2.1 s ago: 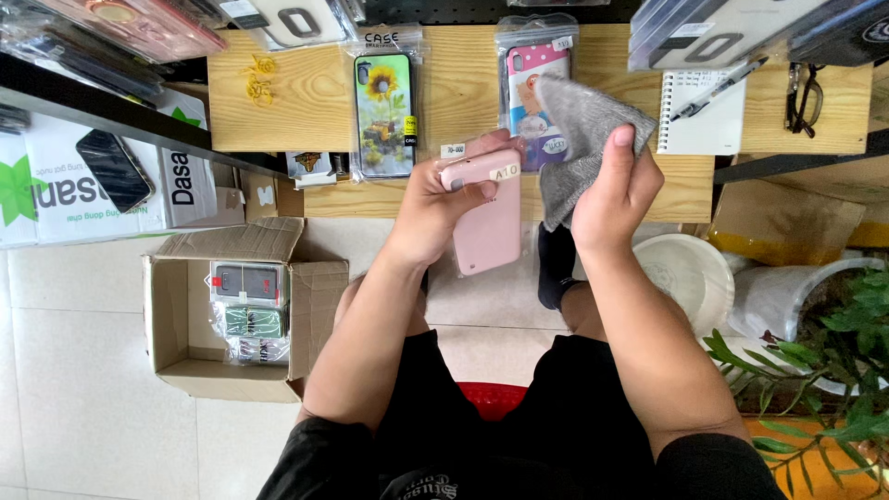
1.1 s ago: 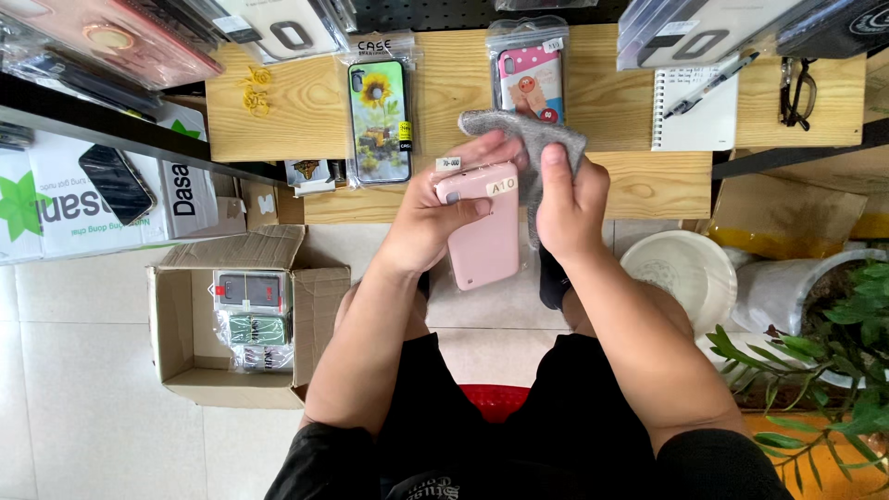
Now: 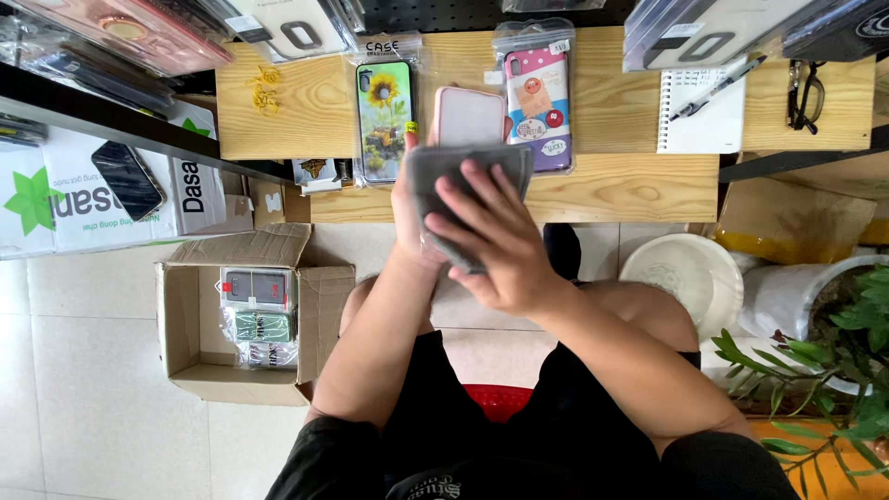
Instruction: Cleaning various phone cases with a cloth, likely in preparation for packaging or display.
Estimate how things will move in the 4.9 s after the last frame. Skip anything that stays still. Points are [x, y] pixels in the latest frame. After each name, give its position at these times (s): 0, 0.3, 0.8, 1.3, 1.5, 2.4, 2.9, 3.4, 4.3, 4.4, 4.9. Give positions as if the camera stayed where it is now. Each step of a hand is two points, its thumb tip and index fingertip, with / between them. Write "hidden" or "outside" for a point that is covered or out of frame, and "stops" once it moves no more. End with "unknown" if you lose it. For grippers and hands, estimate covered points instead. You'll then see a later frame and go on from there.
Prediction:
pink phone case in clear bag: [467, 153] [474, 185] [522, 223] [491, 203] [492, 214] [520, 206] [518, 199] [494, 222] [473, 182] [452, 173] [469, 208]
gray cleaning cloth: [465, 194] [486, 171] [558, 121] [533, 127] [537, 146] [545, 170] [551, 159] [520, 152] [547, 137] [495, 183] [497, 160]
left hand: [407, 144]/[476, 143] [437, 157]/[498, 141] [518, 238]/[544, 149] [479, 223]/[496, 116] [471, 240]/[496, 127] [502, 234]/[535, 162] [496, 240]/[521, 158] [497, 230]/[513, 158] [449, 165]/[438, 90] [421, 154]/[414, 93] [409, 174]/[491, 144]
right hand: [452, 276]/[426, 221] [445, 240]/[428, 186] [583, 136]/[576, 88] [526, 187]/[522, 125] [546, 168]/[532, 119] [571, 198]/[532, 142] [580, 131]/[549, 145] [514, 217]/[499, 160] [549, 191]/[546, 139] [471, 270]/[454, 208] [456, 236]/[448, 167]

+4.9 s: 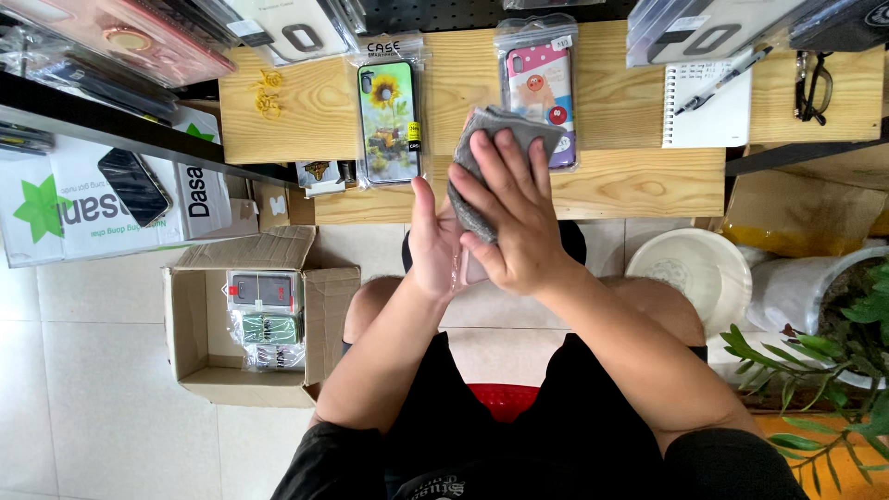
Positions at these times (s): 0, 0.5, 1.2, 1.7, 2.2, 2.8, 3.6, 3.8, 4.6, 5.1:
pink phone case in clear bag: [472, 208] [511, 227] [459, 169] [479, 196] [515, 199] [454, 152] [435, 147] [413, 139] [436, 143] [459, 140]
gray cleaning cloth: [500, 160] [540, 136] [458, 218] [497, 143] [563, 130] [457, 197] [464, 194] [477, 200] [506, 187] [560, 150]
left hand: [412, 175]/[493, 144] [517, 225]/[530, 151] [411, 150]/[413, 84] [448, 182]/[473, 131] [505, 223]/[509, 121] [404, 130]/[423, 79] [394, 151]/[392, 83] [372, 148]/[388, 97] [414, 135]/[410, 106] [475, 156]/[462, 140]
right hand: [460, 236]/[450, 168] [550, 155]/[540, 109] [438, 283]/[412, 233] [476, 198]/[465, 139] [576, 131]/[575, 85] [433, 269]/[409, 229] [460, 258]/[443, 238] [486, 228]/[464, 225] [507, 177]/[492, 144] [617, 124]/[570, 115]

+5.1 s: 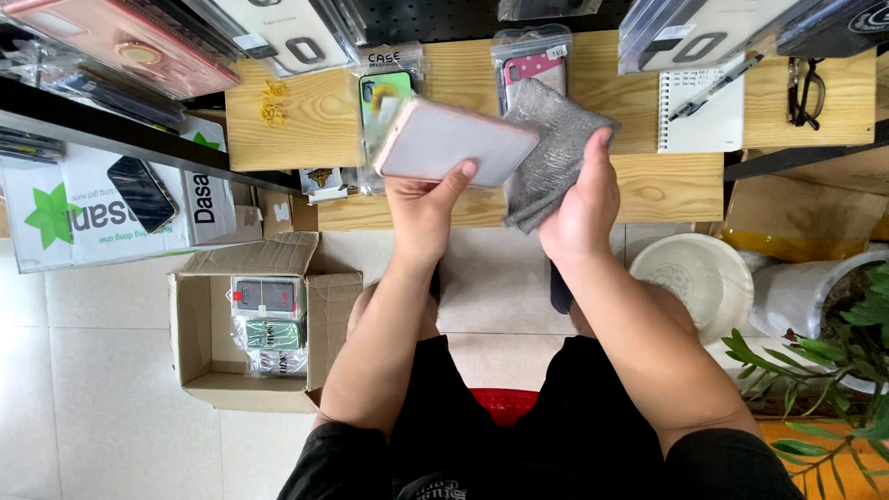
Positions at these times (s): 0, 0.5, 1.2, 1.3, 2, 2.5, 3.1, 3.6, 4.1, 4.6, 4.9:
pink phone case in clear bag: [456, 144] [479, 153] [467, 139] [466, 140] [482, 214] [493, 192] [487, 172] [514, 139] [542, 115] [534, 105] [534, 105]
gray cleaning cloth: [553, 153] [548, 162] [547, 179] [514, 192] [513, 148] [581, 140] [577, 142] [667, 122] [678, 132] [541, 161] [528, 170]
left hand: [471, 160]/[458, 144] [493, 171]/[475, 153] [475, 141]/[456, 126] [466, 156]/[409, 117] [444, 172]/[505, 161] [456, 197]/[486, 174] [464, 179]/[458, 125] [498, 135]/[478, 119] [532, 138]/[522, 100] [501, 150]/[491, 152] [473, 140]/[473, 167]
right hand: [607, 128]/[562, 120] [578, 139]/[565, 112] [545, 163]/[547, 128] [508, 201]/[519, 157] [475, 230]/[457, 171] [630, 105]/[597, 82] [635, 105]/[593, 114] [761, 114]/[739, 97] [776, 117]/[738, 98] [597, 110]/[569, 125] [525, 160]/[523, 142]

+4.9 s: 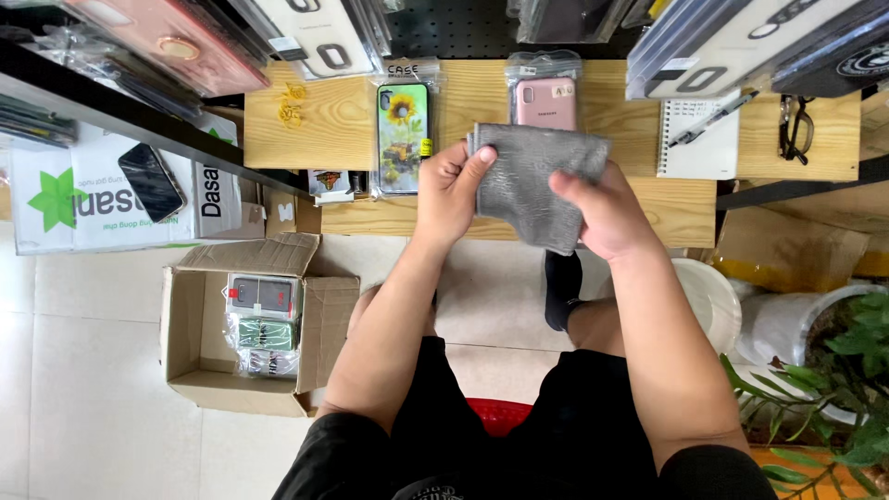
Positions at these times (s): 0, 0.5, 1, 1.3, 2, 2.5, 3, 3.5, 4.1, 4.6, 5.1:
gray cleaning cloth: [539, 181] [549, 177] [540, 179] [552, 168] [541, 136] [472, 183] [511, 155] [505, 161] [454, 208] [563, 157] [503, 198]
sunflower phone case in clear bag: [403, 137] [403, 137] [413, 134] [465, 141] [521, 177] [461, 146] [501, 182] [496, 188] [428, 147] [509, 185] [433, 152]
left hand: [488, 149]/[486, 175] [427, 170]/[375, 122] [420, 161]/[391, 144] [470, 179]/[467, 133] [517, 243]/[524, 144] [407, 165]/[436, 120] [449, 177]/[486, 144] [437, 171]/[486, 145] [398, 149]/[400, 100] [496, 187]/[500, 139] [392, 151]/[403, 113]
right hand: [538, 170]/[537, 154] [547, 145]/[553, 153] [534, 155]/[544, 172] [568, 136]/[551, 169] [502, 202]/[506, 140] [440, 249]/[430, 204] [474, 225]/[479, 160] [464, 223]/[466, 165] [444, 265]/[428, 228] [573, 161]/[560, 105] [528, 189]/[514, 174]

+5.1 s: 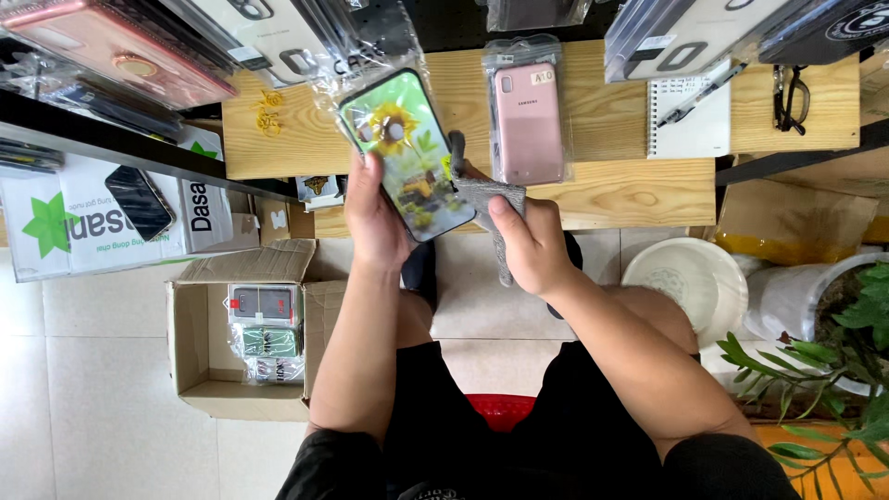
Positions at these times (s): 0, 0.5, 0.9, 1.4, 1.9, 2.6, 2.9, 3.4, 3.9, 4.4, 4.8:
gray cleaning cloth: [483, 197] [521, 174] [506, 194] [499, 198] [518, 142] [564, 146] [490, 178] [481, 167] [525, 160] [445, 233] [436, 236]
sunflower phone case in clear bag: [407, 156] [415, 141] [422, 150] [428, 156] [462, 178] [481, 178] [429, 149] [479, 176] [477, 198] [458, 174] [455, 173]
left hand: [366, 156]/[375, 116] [439, 164]/[420, 126] [456, 165]/[447, 141] [462, 166]/[448, 138] [502, 181]/[508, 169] [493, 208]/[498, 179] [431, 182]/[440, 166] [426, 156]/[488, 153] [459, 170]/[496, 150] [452, 175]/[469, 189] [451, 164]/[475, 182]
right hand: [508, 187]/[492, 172] [548, 154]/[519, 153] [530, 162]/[498, 168] [506, 172]/[492, 181] [509, 176]/[510, 132] [607, 142]/[601, 100] [459, 257]/[449, 198] [445, 239]/[436, 178] [529, 174]/[527, 126] [443, 274]/[416, 241] [435, 291]/[406, 257]

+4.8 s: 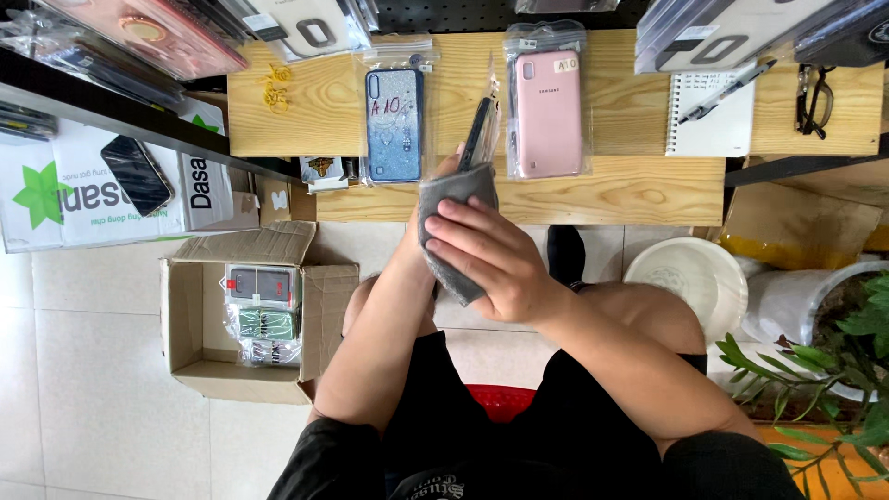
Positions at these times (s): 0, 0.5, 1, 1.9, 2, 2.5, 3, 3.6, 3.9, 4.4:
gray cleaning cloth: [456, 225] [528, 152] [539, 142] [531, 148] [522, 157] [533, 166] [599, 150] [535, 150] [559, 165] [527, 181]
sunflower phone case in clear bag: [471, 161] [487, 222] [497, 212] [486, 205] [484, 204] [474, 200] [512, 197] [501, 231] [489, 202] [476, 207]
left hand: [467, 152]/[491, 172] [500, 179]/[522, 170] [516, 212]/[528, 133] [511, 186]/[514, 201] [514, 191]/[519, 202] [521, 220]/[537, 210] [513, 207]/[531, 147] [504, 212]/[504, 140] [498, 177]/[448, 98] [449, 143]/[481, 150]
right hand: [454, 283]/[423, 246] [514, 185]/[509, 143] [543, 189]/[533, 138] [501, 198]/[495, 146] [477, 219]/[471, 163] [530, 194]/[501, 164] [642, 134]/[605, 127] [534, 159]/[527, 116] [585, 131]/[558, 133] [558, 155]/[529, 154]

